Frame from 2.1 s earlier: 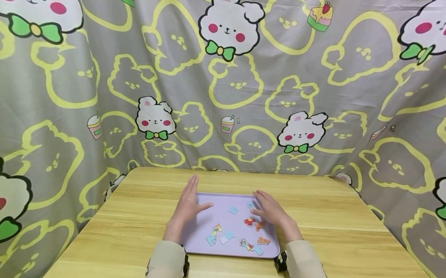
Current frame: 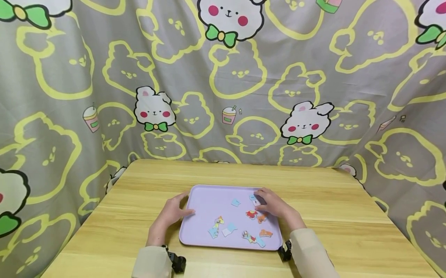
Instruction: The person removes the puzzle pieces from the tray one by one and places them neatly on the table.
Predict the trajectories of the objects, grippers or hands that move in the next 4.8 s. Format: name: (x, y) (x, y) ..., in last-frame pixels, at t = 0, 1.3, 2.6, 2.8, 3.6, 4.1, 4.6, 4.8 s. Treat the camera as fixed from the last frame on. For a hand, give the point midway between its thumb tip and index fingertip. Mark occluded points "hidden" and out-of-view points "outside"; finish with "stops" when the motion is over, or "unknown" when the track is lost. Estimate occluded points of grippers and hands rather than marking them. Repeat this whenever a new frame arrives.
blue and white puzzle piece: (255, 200) (256, 201) (257, 195) (258, 195) (262, 195) (267, 196) (271, 197) (272, 198)
right hand: (255, 201) (256, 204) (257, 198) (257, 198) (261, 198) (267, 199) (271, 200) (273, 200)

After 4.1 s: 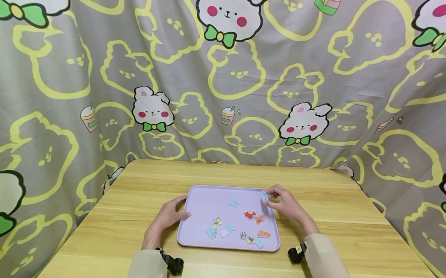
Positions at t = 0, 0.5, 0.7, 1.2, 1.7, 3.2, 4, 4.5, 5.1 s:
blue and white puzzle piece: (265, 196) (269, 198) (271, 199) (275, 200) (279, 200) (282, 205) stops
right hand: (265, 200) (269, 201) (271, 201) (276, 203) (280, 204) (284, 208) stops

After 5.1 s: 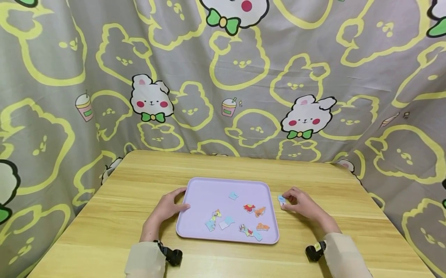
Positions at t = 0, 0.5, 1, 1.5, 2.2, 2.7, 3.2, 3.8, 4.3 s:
right hand: (283, 204) (282, 201) (277, 202) (271, 203) (260, 206) (254, 210) (251, 212) stops

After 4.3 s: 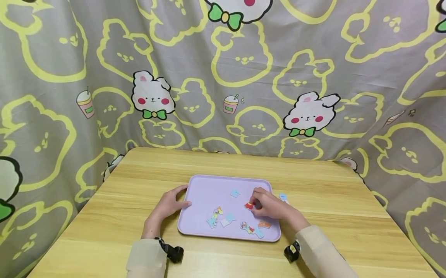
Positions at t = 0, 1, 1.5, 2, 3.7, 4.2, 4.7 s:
red puzzle piece: (249, 205) (248, 202) (252, 202) (257, 201) (278, 199) (286, 200) (292, 200)
right hand: (252, 210) (252, 207) (255, 207) (260, 206) (281, 203) (290, 204) (295, 204)

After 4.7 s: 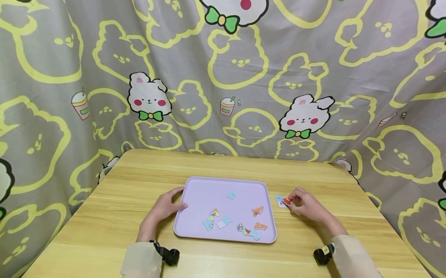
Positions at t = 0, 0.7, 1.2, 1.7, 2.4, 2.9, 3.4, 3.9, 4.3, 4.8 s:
right hand: (291, 205) (295, 206) (295, 205) (295, 205) (295, 204) (290, 203) (281, 206) (273, 209) (268, 211) (265, 213)

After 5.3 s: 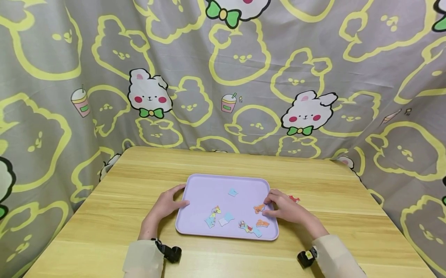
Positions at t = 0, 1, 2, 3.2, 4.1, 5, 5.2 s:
orange puzzle piece: (259, 208) (261, 209) (260, 205) (275, 205) (285, 203) (296, 204) (299, 203)
right hand: (264, 213) (262, 213) (260, 208) (276, 207) (285, 204) (297, 206) (299, 207)

